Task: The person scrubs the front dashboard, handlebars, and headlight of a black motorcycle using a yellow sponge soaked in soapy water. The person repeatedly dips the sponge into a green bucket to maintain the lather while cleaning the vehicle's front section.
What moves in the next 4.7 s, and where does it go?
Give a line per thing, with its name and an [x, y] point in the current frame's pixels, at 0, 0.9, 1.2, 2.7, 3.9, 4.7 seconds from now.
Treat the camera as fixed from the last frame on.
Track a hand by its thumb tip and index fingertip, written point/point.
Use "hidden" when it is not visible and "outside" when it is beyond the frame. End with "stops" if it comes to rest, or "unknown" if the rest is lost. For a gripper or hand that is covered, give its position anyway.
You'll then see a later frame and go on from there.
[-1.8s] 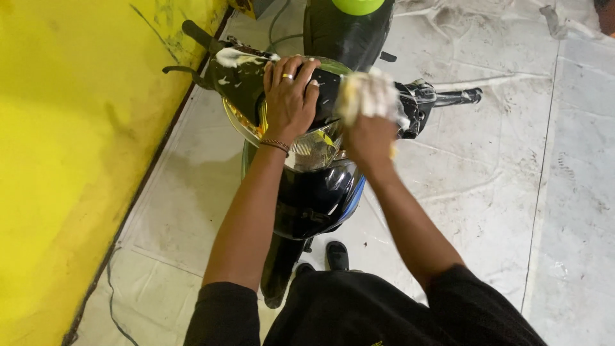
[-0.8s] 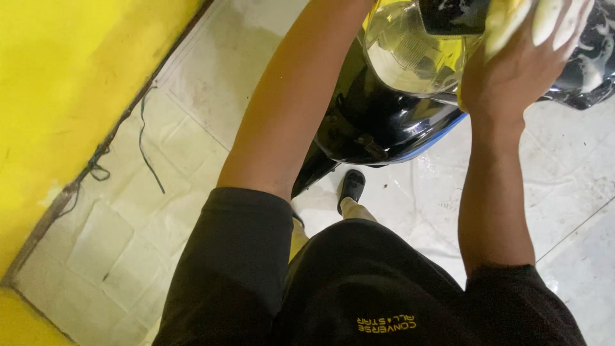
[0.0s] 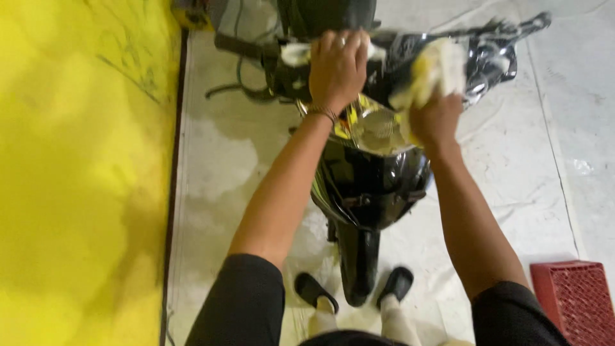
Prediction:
yellow sponge: [430, 82] [412, 79] [417, 93] [380, 82] [423, 72] [427, 100]
left hand: [366, 38]/[365, 28] [368, 46]/[375, 34] [358, 52]/[366, 50] [347, 43]/[357, 31] [351, 40]/[350, 32] [397, 57]/[399, 37]
right hand: [413, 83]/[420, 60] [393, 74]/[397, 53] [398, 99]/[403, 64] [375, 63]/[382, 53] [411, 67]/[432, 45] [422, 86]/[438, 65]

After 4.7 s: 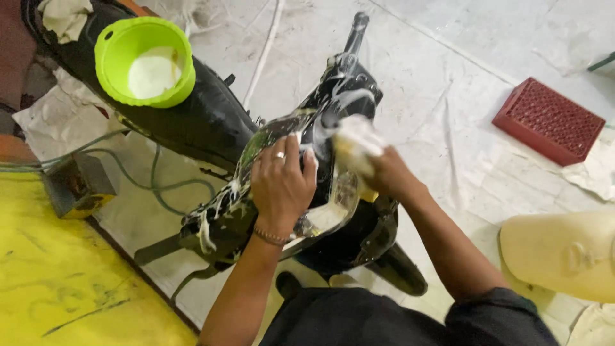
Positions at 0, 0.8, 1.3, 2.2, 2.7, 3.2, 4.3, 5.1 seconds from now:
yellow sponge: [357, 152] [380, 122] [354, 132] [366, 132] [356, 114] [369, 129] [382, 122] [378, 107]
right hand: [342, 145]/[338, 123] [354, 119]/[357, 110] [347, 150]/[352, 125] [364, 135]/[363, 110] [351, 130]/[357, 112] [358, 131]/[354, 114] [362, 142]/[376, 126] [362, 126]/[370, 112]

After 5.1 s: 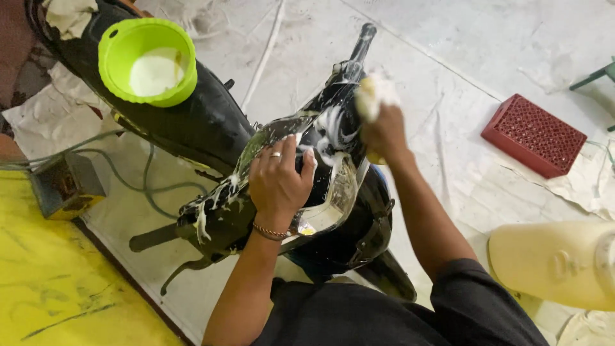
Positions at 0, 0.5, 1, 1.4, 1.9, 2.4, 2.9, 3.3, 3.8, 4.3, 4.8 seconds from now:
yellow sponge: [372, 108] [333, 149] [360, 134] [337, 124] [317, 183] [306, 200] [336, 168] [323, 168] [342, 133] [350, 160] [369, 97]
left hand: [309, 150]/[292, 134] [303, 149]/[290, 131] [275, 169]/[267, 150] [267, 171]/[269, 150] [254, 170]/[270, 148] [245, 169]/[261, 149] [255, 168]/[268, 151] [241, 169]/[264, 150] [279, 156]/[267, 142] [307, 144]/[291, 132] [308, 137]/[294, 129]
right hand: [356, 126]/[365, 113] [327, 149]/[325, 130] [343, 126]/[345, 100] [300, 158]/[292, 138] [302, 189]/[316, 188] [281, 202]/[272, 194] [316, 163]/[312, 166] [300, 164]/[295, 150] [330, 136]/[329, 123] [342, 162]/[339, 142] [357, 121]/[366, 100]

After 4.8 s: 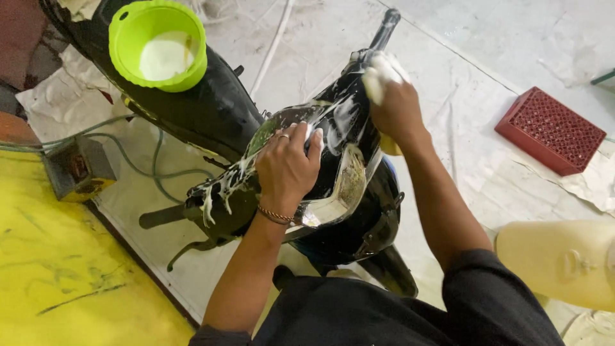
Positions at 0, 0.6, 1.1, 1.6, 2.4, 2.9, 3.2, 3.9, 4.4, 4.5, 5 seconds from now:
yellow sponge: [383, 96] [362, 162] [281, 194] [266, 224] [286, 214] [248, 252] [281, 234] [279, 211] [261, 245] [290, 224] [264, 212]
left hand: [321, 136]/[306, 126] [275, 155]/[260, 145] [226, 194]/[229, 174] [224, 205]/[224, 178] [214, 204]/[220, 183] [226, 207]/[228, 175] [230, 202]/[231, 174] [223, 204]/[225, 177] [225, 201]/[227, 176] stops
right hand: [370, 120]/[380, 98] [347, 151]/[345, 132] [250, 185]/[248, 173] [254, 215]/[251, 205] [269, 207]/[268, 201] [248, 236]/[246, 235] [274, 221]/[270, 221] [264, 208]/[263, 200] [244, 241]/[250, 234] [269, 217]/[274, 207] [256, 208]/[258, 204]

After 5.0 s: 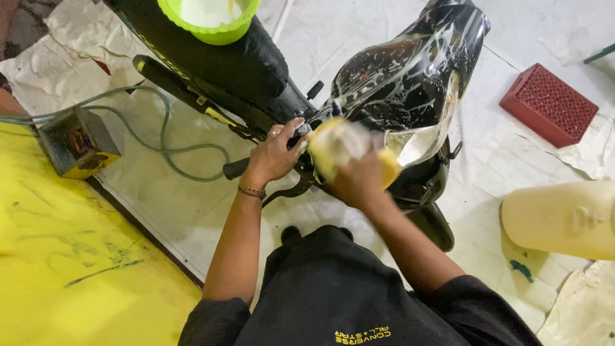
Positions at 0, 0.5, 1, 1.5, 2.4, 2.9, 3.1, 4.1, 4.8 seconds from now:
yellow sponge: [346, 152] [362, 165] [385, 133] [430, 125] [275, 41] [292, 16] [354, 65] [317, 167] [372, 108]
left hand: [310, 137]/[302, 119] [307, 136]/[305, 122] [308, 133]/[304, 120] [306, 140]/[301, 122] [273, 189]/[285, 192] [255, 169]/[279, 153] [251, 139]/[262, 115] [277, 131]/[285, 114] [286, 130]/[287, 105]
right hand: [338, 148]/[339, 144] [346, 167]/[346, 155] [362, 135]/[363, 123] [416, 125]/[427, 95] [249, 50]/[259, 49] outside [342, 35]/[350, 13] [302, 168]/[297, 158] [350, 103]/[351, 86]

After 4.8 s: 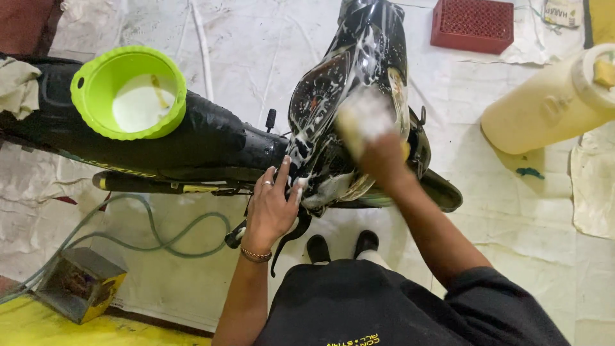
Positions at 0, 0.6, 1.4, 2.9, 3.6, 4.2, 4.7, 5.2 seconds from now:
yellow sponge: [367, 125] [373, 125] [377, 65] [393, 90] [396, 67] [390, 121] [408, 101] [394, 74]
left hand: [301, 183]/[287, 159] [339, 144]/[316, 121] [343, 71]/[323, 72] [366, 37]/[339, 46] [365, 44]/[340, 41] [348, 87]/[315, 79] [251, 137]/[255, 129] [282, 155]/[265, 156]
right hand: [345, 130]/[339, 115] [352, 119]/[341, 109] [360, 73]/[350, 56] [377, 86]/[377, 72] [387, 67]/[384, 56] [375, 129]/[375, 122] [391, 104]/[391, 99] [377, 69]/[375, 60]

